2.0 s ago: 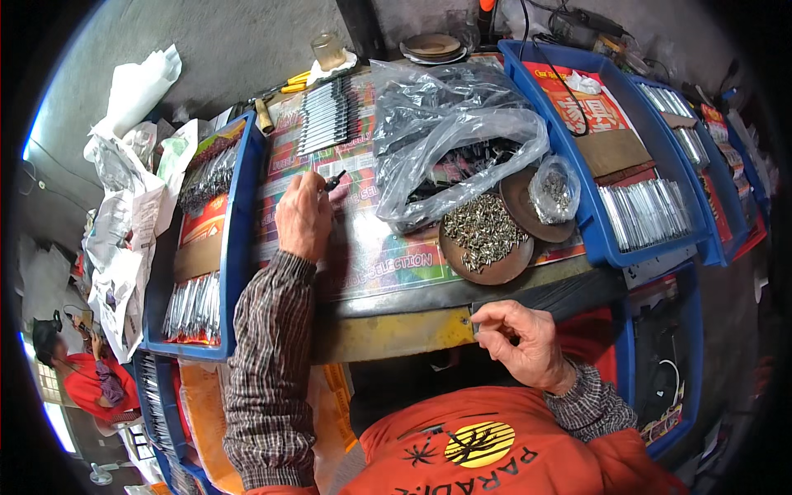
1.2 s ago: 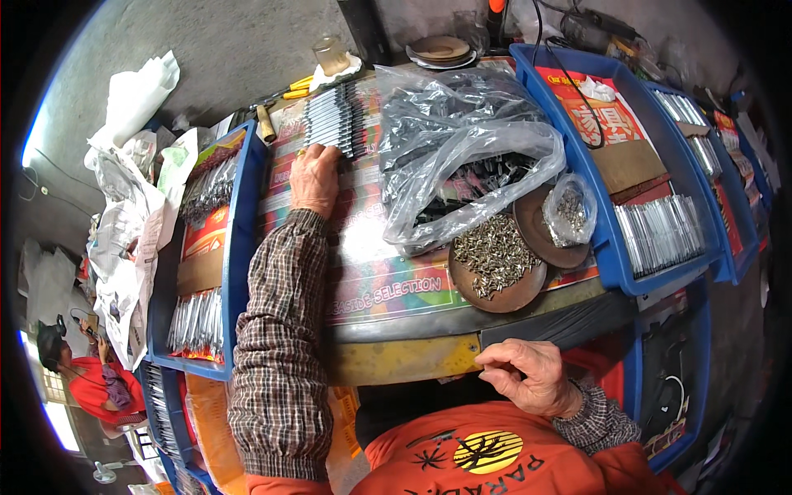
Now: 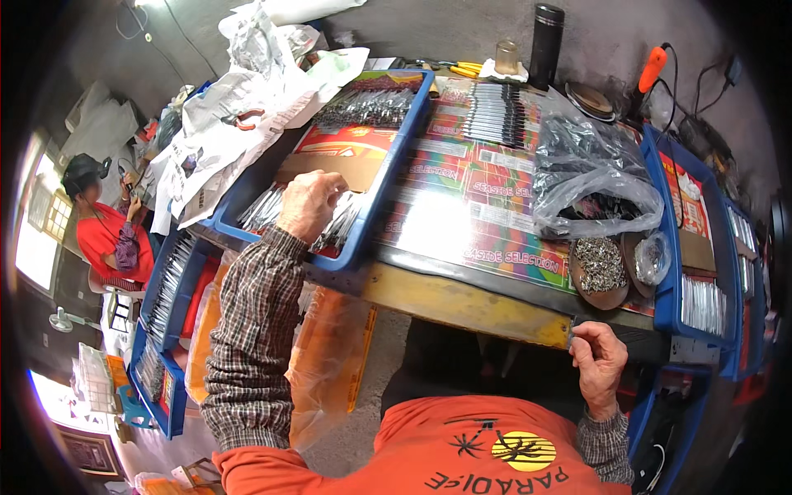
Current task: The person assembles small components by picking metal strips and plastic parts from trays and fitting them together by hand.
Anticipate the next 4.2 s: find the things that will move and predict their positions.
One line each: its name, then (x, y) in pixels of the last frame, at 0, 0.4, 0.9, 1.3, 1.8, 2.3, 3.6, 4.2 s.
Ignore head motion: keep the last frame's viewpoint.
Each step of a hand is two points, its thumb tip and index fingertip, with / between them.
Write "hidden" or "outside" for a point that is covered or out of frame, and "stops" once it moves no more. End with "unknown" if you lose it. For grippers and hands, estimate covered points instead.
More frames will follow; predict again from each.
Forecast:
silver metal strip: hidden hidden hidden hidden hidden (294, 207) (539, 366) (534, 373)
silver metal strip: hidden hidden hidden hidden hidden (685, 282) (543, 380) (537, 378)
left hand: (336, 192)/(339, 188) (347, 204)/(363, 190) (347, 205)/(350, 194) (310, 197)/(316, 190) (304, 185)/(307, 178) (345, 199)/(348, 184) (533, 370)/(537, 365) (532, 373)/(536, 366)
right hand: (572, 339)/(574, 331) (578, 334)/(577, 331) (582, 344)/(582, 340) (676, 328)/(677, 324) (692, 286)/(688, 275) (687, 286)/(687, 276) (532, 385)/(542, 346) (526, 384)/(537, 347)

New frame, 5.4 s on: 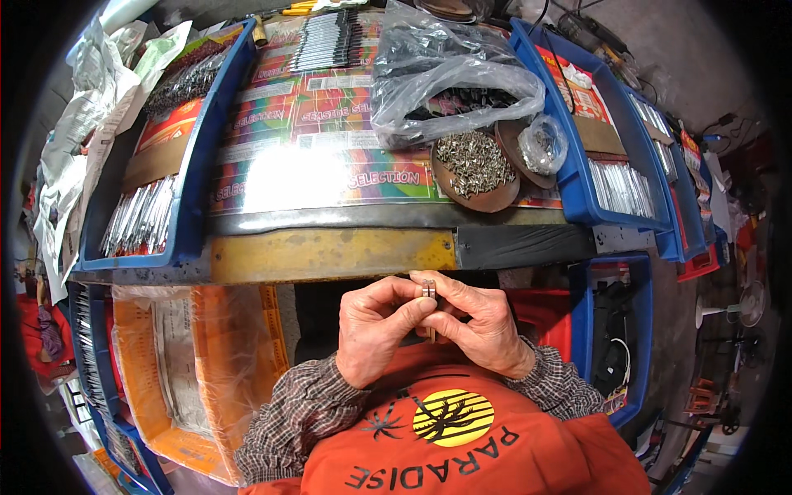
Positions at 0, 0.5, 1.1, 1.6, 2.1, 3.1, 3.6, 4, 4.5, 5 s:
silver metal strip: (426, 297) (428, 344) (425, 291) (406, 275) (396, 273) (417, 307) (426, 315) (429, 327) (430, 342) (428, 345)
silver metal strip: (433, 306) (431, 344) (428, 291) (408, 274) (398, 271) (418, 306) (427, 314) (429, 327) (430, 342) (428, 345)
black plastic tip: hidden hidden hidden hidden hidden (451, 284) (446, 300) (441, 319) (443, 335) (441, 339)
left hand: (425, 301)/(430, 295) (432, 339)/(439, 335) (431, 295)/(430, 279) (404, 282)/(402, 269) (393, 281)/(392, 265) (414, 315)/(417, 298) (420, 320)/(427, 306) (420, 331)/(428, 318) (427, 346)/(431, 333) (426, 349)/(427, 337)
right hand: (422, 319)/(416, 271) (442, 333)/(438, 320) (442, 290)/(439, 276) (473, 116)/(475, 112) (467, 118)/(470, 110) (459, 288)/(450, 270) (454, 297)/(442, 286) (448, 315)/(436, 310) (443, 342)/(439, 324) (440, 345)/(441, 328)

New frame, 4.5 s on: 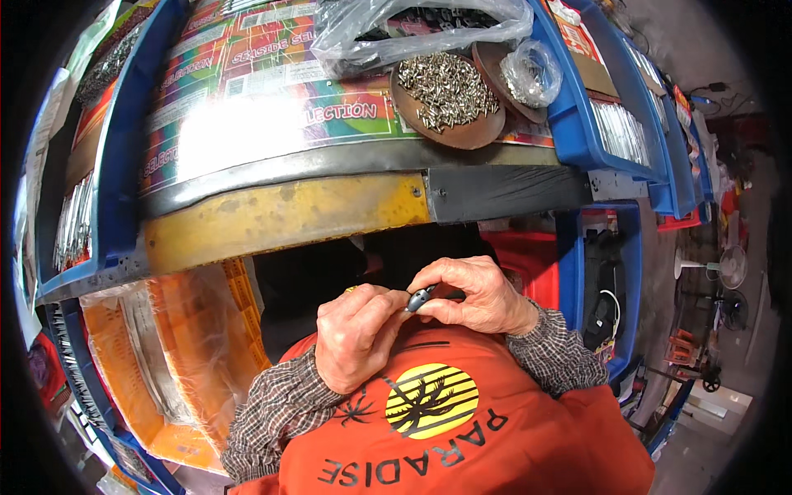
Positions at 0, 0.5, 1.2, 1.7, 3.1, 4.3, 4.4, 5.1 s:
silver metal strip: (405, 308) (403, 310) (407, 310) (407, 303) (370, 254) (383, 269) (387, 271) hidden
silver metal strip: (405, 308) (403, 310) (407, 310) (407, 303) (370, 254) (383, 269) (387, 271) hidden
black plastic tip: (420, 298) (417, 303) (420, 306) (417, 301) (384, 248) (398, 263) (401, 265) (404, 274)
tiny metal rivet: hidden hidden hidden hidden hidden (441, 213) (420, 252) hidden
left hand: (402, 313)/(404, 298) (401, 314)/(400, 302) (399, 315)/(402, 302) (399, 309)/(400, 297) (362, 262)/(363, 246) (378, 275)/(378, 262) (382, 279)/(380, 264) (394, 287)/(391, 268)
right hand: (420, 307)/(413, 286) (417, 310)/(416, 290) (418, 313)/(415, 296) (416, 307)/(415, 287) (459, 165)/(469, 123) (447, 208)/(454, 197) (426, 246)/(433, 234) (416, 267)/(419, 254)

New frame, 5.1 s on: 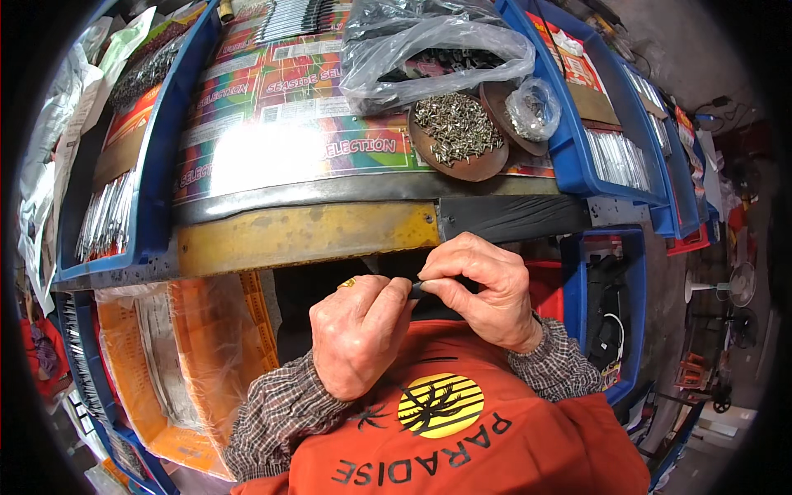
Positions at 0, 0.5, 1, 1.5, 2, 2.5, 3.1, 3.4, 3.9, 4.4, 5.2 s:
silver metal strip: hidden hidden hidden hidden (395, 279) hidden hidden hidden hidden hidden (287, 41)
silver metal strip: hidden hidden hidden hidden (395, 279) hidden hidden hidden hidden hidden (288, 40)
black plastic tip: (416, 291) (409, 293) (419, 272) (414, 274) (408, 275) (407, 285) (398, 280) (396, 241) (294, 77) (305, 46) (319, 36)
tiny metal rivet: hidden hidden hidden hidden (453, 184) (412, 280) hidden hidden hidden hidden hidden
left hand: (406, 303)/(404, 285) (394, 300)/(401, 285) (394, 287)/(400, 272) unknown
right hand: (426, 285)/(429, 273) (424, 300)/(421, 279) (466, 201)/(470, 179) (457, 194)/(457, 167) (464, 187)/(469, 180) (420, 281)/(424, 270) (418, 295)/(411, 278) (432, 255)/(427, 233) (433, 228)/(436, 208) (432, 240)/(434, 217) (435, 233)/(435, 215)

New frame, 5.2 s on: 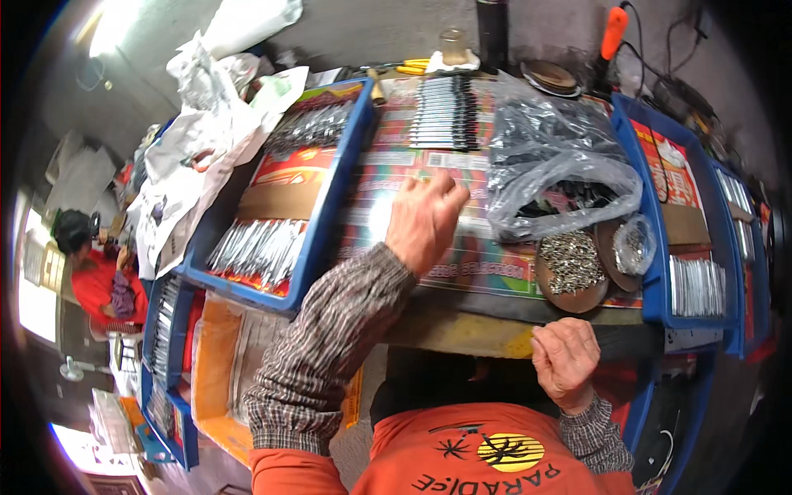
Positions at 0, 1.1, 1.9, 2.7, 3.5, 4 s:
silver metal strip: hidden hidden hidden (695, 257) (605, 353) (518, 389)
left hand: (449, 202)/(456, 196) (280, 235)/(288, 222) (251, 221)/(253, 212) (336, 272)/(343, 256) (504, 375)/(506, 358) (508, 383)/(512, 376)
right hand: (534, 344)/(537, 331) (540, 337)/(543, 330) (703, 261)/(700, 251) (697, 262)/(700, 247) (592, 360)/(595, 352) (511, 393)/(514, 356)

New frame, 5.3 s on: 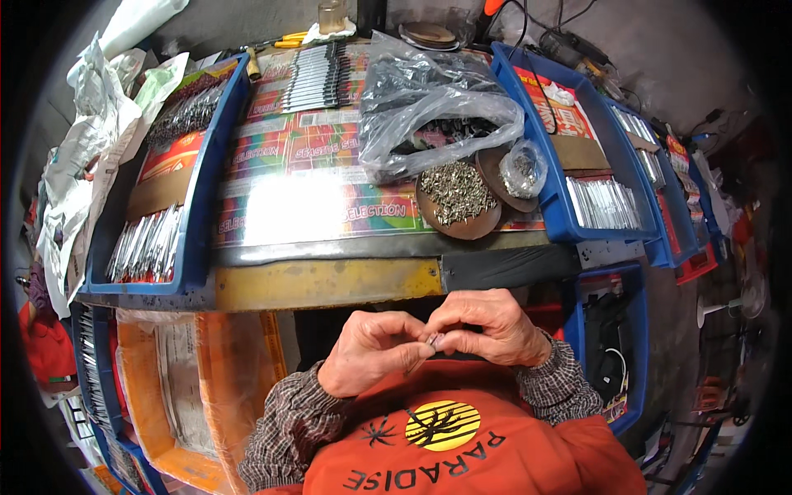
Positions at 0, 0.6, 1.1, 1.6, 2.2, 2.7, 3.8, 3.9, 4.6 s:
silver metal strip: (429, 343) (428, 306) (410, 295) (403, 294) (405, 308) (421, 328) (420, 348) (420, 352) (425, 364)
silver metal strip: (434, 342) (432, 305) (411, 294) (404, 293) (407, 307) (422, 327) (421, 348) (421, 352) (425, 364)
black plastic tip: hidden hidden hidden hidden (451, 258) (452, 309) (436, 340) (435, 344) (438, 356)
left hand: (428, 349)/(432, 343) (430, 312)/(426, 297) (404, 301)/(403, 292) (398, 303)/(397, 289) (404, 315)/(402, 303) (420, 334)/(421, 321) (418, 353)/(424, 338) (420, 358)/(424, 343) (424, 367)/(425, 356)
right hand: (438, 344)/(428, 327) (440, 305)/(436, 290) (446, 148)/(447, 143) (440, 147)/(441, 140) (461, 250)/(453, 242) (467, 303)/(455, 294) (440, 347)/(436, 325) (439, 352)/(435, 331) (436, 364)/(434, 347)

